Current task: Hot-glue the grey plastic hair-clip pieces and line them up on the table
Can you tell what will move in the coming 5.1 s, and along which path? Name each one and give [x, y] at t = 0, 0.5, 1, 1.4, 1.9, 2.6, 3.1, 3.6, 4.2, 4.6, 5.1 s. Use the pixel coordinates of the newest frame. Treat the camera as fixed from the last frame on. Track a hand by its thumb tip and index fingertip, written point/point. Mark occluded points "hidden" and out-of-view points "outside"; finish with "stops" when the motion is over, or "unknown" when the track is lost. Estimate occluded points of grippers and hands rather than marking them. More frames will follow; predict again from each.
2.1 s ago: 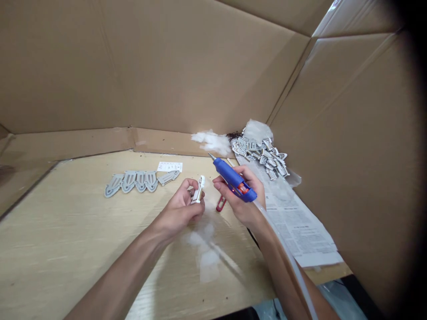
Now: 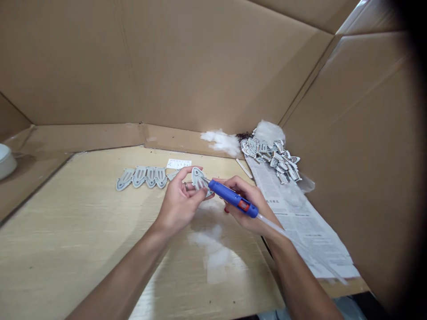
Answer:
blue hot glue gun: [233, 198] [230, 199] [229, 199] [229, 198] [223, 201] [259, 176] [251, 181] [241, 189] stops
left hand: [214, 185]/[202, 170] [213, 187]/[201, 170] [216, 187]/[202, 171] [214, 189]/[201, 173] [216, 185]/[199, 173] [210, 185]/[200, 172] [208, 182]/[200, 174] [206, 178]/[193, 177] [207, 179]/[193, 179] stops
right hand: [230, 208]/[223, 195] [231, 209]/[220, 196] [231, 207]/[220, 196] [230, 209]/[218, 198] [225, 208]/[213, 194] [235, 183]/[236, 180] [231, 191]/[227, 175] [228, 188]/[222, 184] [228, 190]/[220, 187] stops

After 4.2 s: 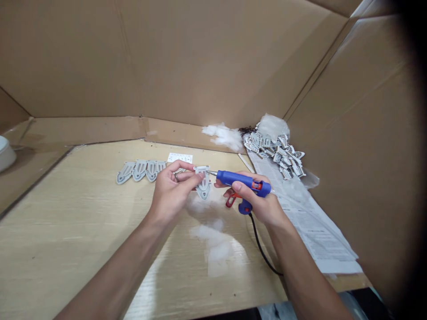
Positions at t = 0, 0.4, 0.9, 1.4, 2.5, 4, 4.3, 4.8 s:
blue hot glue gun: [243, 183] [241, 184] [240, 183] [235, 187] [265, 166] [299, 149] [272, 158] [248, 172]
grey arch-shaped hair-clip piece: [203, 182] [203, 182] [204, 183] [202, 180] [164, 167] [168, 168] stops
grey arch-shaped hair-clip piece: hidden hidden hidden hidden hidden hidden [239, 164] [209, 215]
grey arch-shaped hair-clip piece: hidden hidden hidden hidden hidden hidden [251, 167] [226, 179]
left hand: [208, 173]/[194, 172] [208, 174]/[192, 174] [208, 175]/[193, 175] [209, 175]/[193, 179] [172, 165]/[168, 162] [208, 185]/[207, 190] [218, 182]/[209, 186] [219, 185]/[212, 186]
right hand: [230, 184]/[222, 181] [229, 185]/[221, 183] [227, 185]/[220, 183] [220, 187]/[217, 183] [256, 155]/[254, 160] [287, 143]/[298, 140] [262, 156]/[265, 146] [234, 172]/[240, 157]

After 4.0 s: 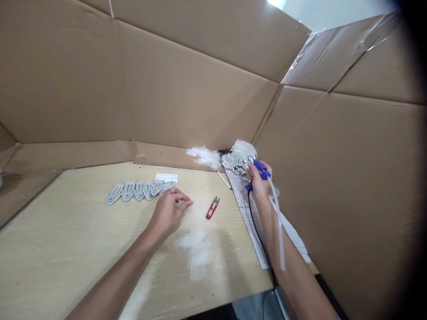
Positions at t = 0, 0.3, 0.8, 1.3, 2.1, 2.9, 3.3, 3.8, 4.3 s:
blue hot glue gun: [260, 169] [238, 177] [222, 188] [222, 190] [224, 192] [214, 200] [218, 196] [218, 196] [220, 200]
grey arch-shaped hair-clip piece: hidden [215, 182] [192, 226] [192, 226] [193, 206] [198, 206] [198, 202] [197, 201] [191, 195]
grey arch-shaped hair-clip piece: hidden [224, 184] [206, 195] stops
left hand: [191, 201]/[191, 205] [198, 197]/[192, 201] [200, 200]/[195, 202] [199, 197]/[193, 196] [197, 201]/[196, 209] [201, 206]/[206, 210] [201, 207]/[200, 203] [204, 205]/[199, 199] [200, 198]/[191, 183]
right hand: [251, 164]/[259, 162] [230, 176]/[234, 168] [211, 189]/[216, 176] [208, 195]/[213, 181] [211, 197]/[217, 180] [204, 204]/[206, 187] [207, 198]/[211, 183] [206, 199]/[210, 183] [210, 204]/[208, 190]

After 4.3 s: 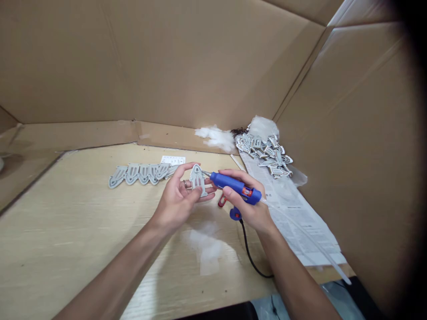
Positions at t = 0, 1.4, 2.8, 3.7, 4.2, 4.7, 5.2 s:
blue hot glue gun: [235, 188] [224, 198] [238, 185] stops
left hand: [210, 184]/[199, 166] [206, 189]/[197, 170] [199, 176]/[198, 164] [208, 181]/[204, 165] [209, 182]/[207, 166] stops
right hand: [223, 191]/[221, 174] [210, 201]/[205, 183] [228, 186]/[228, 176] stops

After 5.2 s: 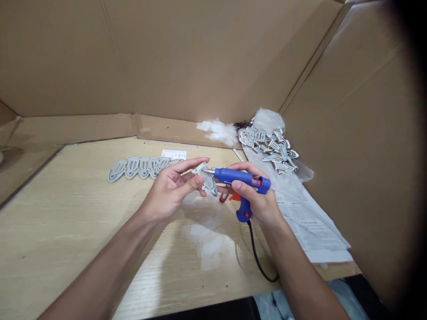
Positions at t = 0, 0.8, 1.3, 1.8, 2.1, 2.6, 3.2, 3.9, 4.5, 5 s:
blue hot glue gun: [242, 180] [271, 162] [256, 163] [247, 163] [242, 164] [236, 166] [254, 160] [237, 168] [242, 167] [238, 173]
grey arch-shaped hair-clip piece: [206, 179] [188, 165] [168, 160] stops
grey arch-shaped hair-clip piece: [222, 171] [222, 171] [222, 171] [222, 171] [222, 171] [222, 171] [218, 168] [208, 171] [207, 177] [217, 182]
left hand: [210, 178]/[209, 159] [193, 169]/[184, 156] [178, 162]/[170, 155] [195, 178]/[192, 176] [190, 178]/[189, 174] [211, 173]/[207, 176] [221, 169]/[219, 166] [230, 173]/[216, 173] [228, 175]/[214, 176] [234, 193]/[228, 181]
right hand: [231, 182]/[229, 172] [262, 159]/[262, 153] [252, 154]/[250, 154] [239, 165]/[245, 157] [233, 167]/[237, 159] [224, 169]/[227, 160] [242, 160]/[246, 153] [225, 172]/[229, 160] [229, 168]/[236, 158] [227, 177]/[230, 159]

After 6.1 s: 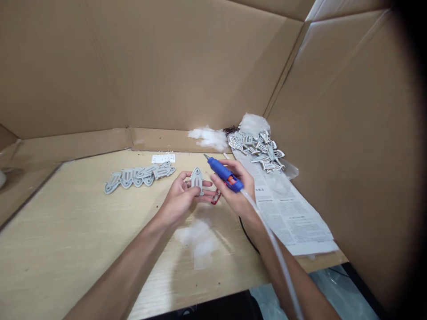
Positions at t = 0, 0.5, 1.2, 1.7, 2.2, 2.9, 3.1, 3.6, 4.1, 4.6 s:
blue hot glue gun: [225, 175] [223, 181] [220, 184] [220, 183] [218, 185] [230, 175] [237, 170] [233, 175] [230, 176] [229, 178]
grey arch-shaped hair-clip piece: [197, 181] [191, 177] [191, 176] [191, 176] [190, 176] [190, 176] [191, 172] [194, 172] [192, 182] [198, 181]
left hand: [205, 189]/[198, 177] [199, 179]/[193, 168] [200, 181]/[194, 166] [202, 182]/[195, 166] [202, 183]/[195, 168] [199, 181]/[188, 174] [196, 176]/[190, 169] [192, 171]/[187, 168] [196, 173]/[199, 166] [199, 175]/[200, 164]
right hand: [213, 177]/[218, 164] [211, 185]/[212, 173] [207, 187]/[208, 175] [207, 187]/[208, 176] [204, 188]/[207, 177] [218, 173]/[224, 164] [224, 166]/[228, 162] [222, 177]/[218, 169] [219, 177]/[222, 175] [218, 182]/[222, 177]

